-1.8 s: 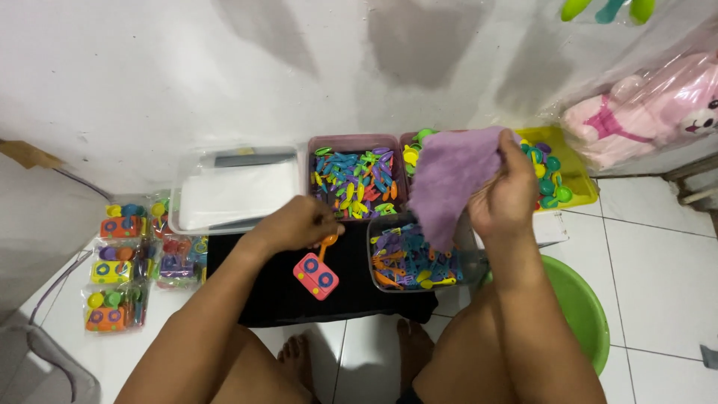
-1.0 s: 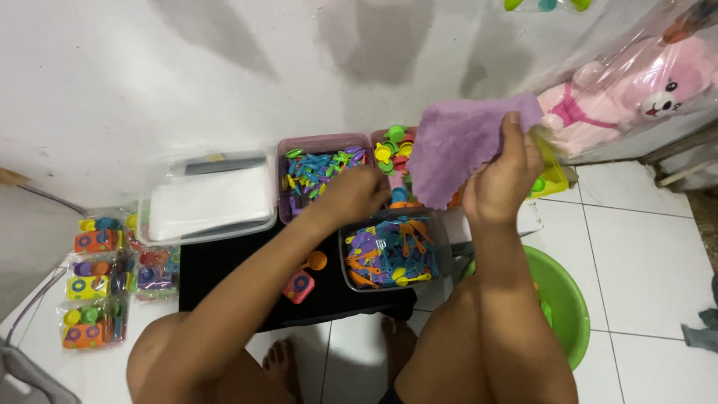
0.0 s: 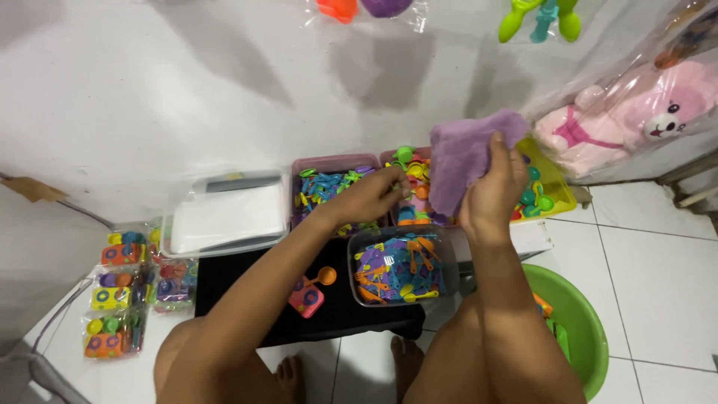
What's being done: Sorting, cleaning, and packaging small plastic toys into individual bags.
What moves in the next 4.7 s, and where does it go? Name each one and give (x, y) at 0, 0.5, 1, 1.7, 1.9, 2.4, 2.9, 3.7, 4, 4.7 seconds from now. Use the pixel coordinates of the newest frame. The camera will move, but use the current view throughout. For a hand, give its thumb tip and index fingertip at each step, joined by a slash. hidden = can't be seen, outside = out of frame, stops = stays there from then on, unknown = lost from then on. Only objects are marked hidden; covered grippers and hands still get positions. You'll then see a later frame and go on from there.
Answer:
purple and grey cleaning cloth: (467, 157) (342, 181) (307, 172) (338, 219) (334, 218) (346, 193) (314, 214) (332, 226) (353, 201) (333, 202)
green two-handled toy pot: hidden (344, 188) (294, 181) (319, 209) (311, 203) (311, 202) (304, 215) (297, 208) (291, 184) (305, 195)
left hand: (405, 194)/(404, 189) (335, 181)/(326, 175) (292, 183)/(295, 169) (320, 223)/(324, 206) (320, 217)/(310, 192) (321, 218)/(315, 187) (298, 199)/(316, 199) (304, 225)/(300, 199) (301, 201)/(285, 202) (314, 222)/(312, 205)
right hand: (497, 133)/(488, 147) (345, 176)/(352, 204) (310, 197)/(302, 186) (347, 191)/(347, 207) (351, 179)/(357, 198) (357, 202)/(352, 205) (308, 222)/(322, 241) (341, 221)/(340, 199) (374, 191)/(370, 187) (321, 218)/(329, 206)

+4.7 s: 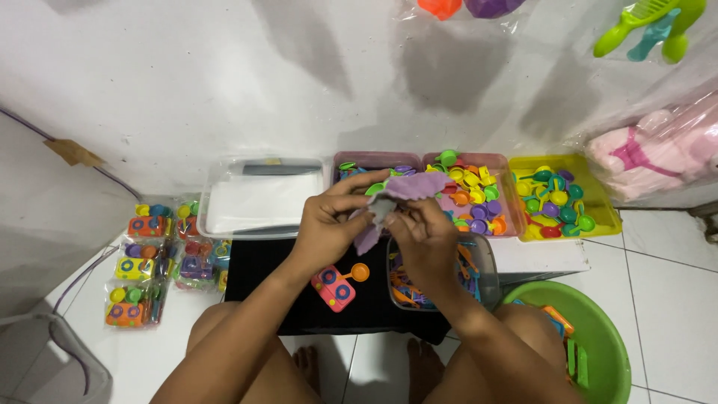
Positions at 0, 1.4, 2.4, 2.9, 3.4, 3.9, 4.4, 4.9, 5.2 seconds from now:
purple and grey cleaning cloth: (399, 200) (394, 209) (409, 191) (411, 191) (409, 197) (460, 199) (495, 193) (501, 191) (479, 195)
green two-handled toy pot: (376, 190) (393, 214) (394, 211) (396, 213) (403, 225) (360, 226) (350, 260) (346, 267) (343, 267)
left hand: (380, 218)/(384, 201) (391, 228)/(398, 226) (398, 231)/(403, 220) (395, 229)/(403, 223) (394, 236)/(400, 235) (350, 243)/(352, 235) (334, 269)/(344, 256) (346, 262)/(341, 257) (347, 220)/(352, 220)
right hand: (387, 215)/(393, 203) (417, 205)/(419, 207) (406, 209)/(404, 201) (413, 201)/(415, 194) (405, 217)/(407, 207) (493, 181)/(487, 165) (562, 177)/(530, 156) (570, 179)/(539, 159) (519, 181)/(508, 160)

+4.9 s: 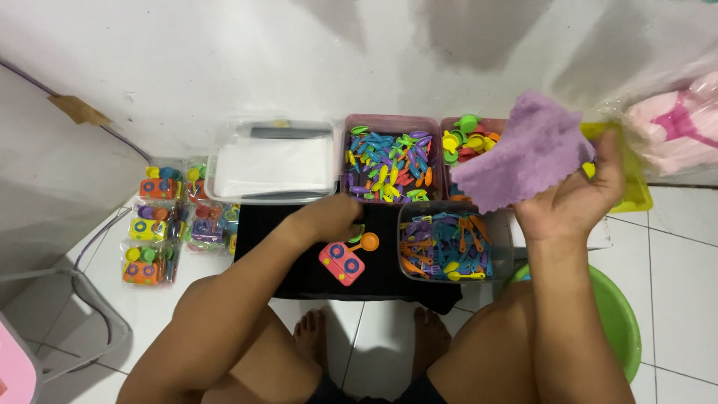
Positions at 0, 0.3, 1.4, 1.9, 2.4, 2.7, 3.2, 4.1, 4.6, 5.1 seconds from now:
purple and grey cleaning cloth: (527, 155) (502, 160) (502, 161) (495, 161) (384, 151) (369, 145) (357, 151) (369, 148) (366, 146) (371, 156)
left hand: (356, 230)/(351, 225) (358, 187)/(362, 187) (370, 189)/(368, 179) (379, 160)/(388, 160) (384, 154)/(396, 147) (353, 144)/(362, 146) (345, 138)/(360, 135) (364, 146)/(378, 147) (358, 142)/(370, 151) (352, 132)/(369, 144)
right hand: (611, 139)/(574, 119) (548, 143)/(537, 120) (549, 144)/(536, 121) (539, 140)/(523, 126) (388, 174)/(384, 140) (376, 175)/(368, 134) (363, 174)/(350, 132) (381, 172)/(370, 137) (377, 176)/(368, 134) (381, 188)/(359, 148)

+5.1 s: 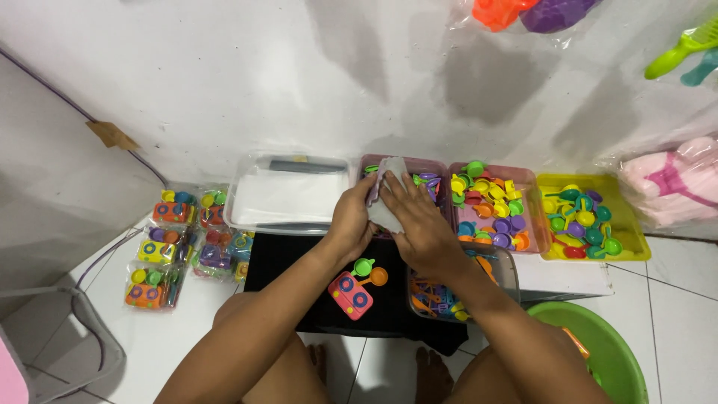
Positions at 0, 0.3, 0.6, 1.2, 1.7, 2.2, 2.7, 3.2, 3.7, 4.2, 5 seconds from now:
purple and grey cleaning cloth: (387, 195) (378, 194) (407, 209) (384, 196) (412, 218) (427, 211) (420, 216) (429, 213) (474, 201) (491, 208) (500, 208)
pair of purple toy eggplants: hidden hidden hidden hidden (397, 203) (405, 199) (400, 187) (404, 196) (371, 227) (345, 271) (341, 268)
left hand: (372, 173)/(386, 184) (353, 159)/(376, 167) (373, 178)/(381, 180) (362, 178)/(372, 172) (395, 192)/(387, 174) (406, 198)/(406, 182) (395, 183)/(389, 171) (404, 201)/(397, 182) (366, 230)/(368, 216) (338, 264)/(335, 257) (337, 266)/(337, 254)
right hand: (395, 225)/(377, 187) (394, 228)/(373, 191) (429, 213)/(412, 199) (410, 227)/(388, 187) (410, 198)/(423, 202) (408, 206)/(424, 197) (439, 181)/(434, 187) (409, 198)/(423, 192) (495, 171)/(508, 173) (519, 180)/(526, 179) (533, 185)/(530, 177)

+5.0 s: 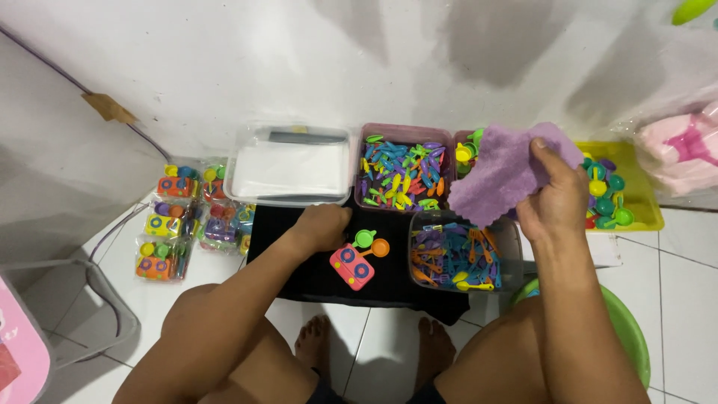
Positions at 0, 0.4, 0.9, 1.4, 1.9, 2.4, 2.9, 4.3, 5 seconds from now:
pair of yellow toy vegetables: hidden hidden hidden hidden hidden hidden hidden (412, 178) (393, 148)
left hand: (338, 237)/(338, 225) (331, 236)/(334, 229) (360, 196)/(353, 193) (383, 191)/(383, 189) (385, 185)/(393, 179) (392, 181)/(395, 178) (389, 181)/(389, 179) (408, 183)/(409, 174) (386, 124)/(398, 140)
right hand: (542, 145)/(539, 136) (538, 146)/(535, 138) (528, 140)/(534, 138) (546, 137)/(550, 136) (539, 139)/(545, 137) (534, 141)/(540, 137) (529, 142)/(536, 140) (532, 142)/(540, 140) (522, 142)/(530, 141)

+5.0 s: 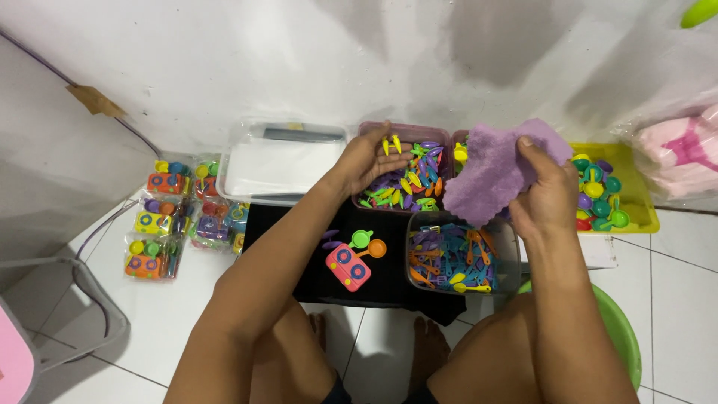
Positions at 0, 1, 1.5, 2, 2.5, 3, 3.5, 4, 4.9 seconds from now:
purple and grey cleaning cloth: (498, 169) (395, 142) (386, 144) (437, 158) (388, 156) (437, 160) (392, 166) (445, 160) (423, 182)
pair of yellow toy vegetables: (392, 145) hidden hidden (381, 145) (386, 150) (390, 154) (394, 154) (398, 153) (413, 157)
left hand: (385, 121)/(397, 137) (376, 116)/(403, 127) (352, 112)/(380, 123) (346, 116)/(385, 135) (351, 118)/(381, 135) (359, 121)/(395, 142) (347, 113)/(383, 128) (389, 146)/(394, 144) (408, 162)/(411, 151)
right hand: (523, 141)/(530, 139) (393, 170)/(390, 129) (405, 189)/(374, 145) (465, 126)/(463, 146) (418, 188)/(385, 145) (434, 154)/(434, 177) (421, 190)/(388, 169) (465, 178)/(464, 146) (415, 165)/(423, 160)

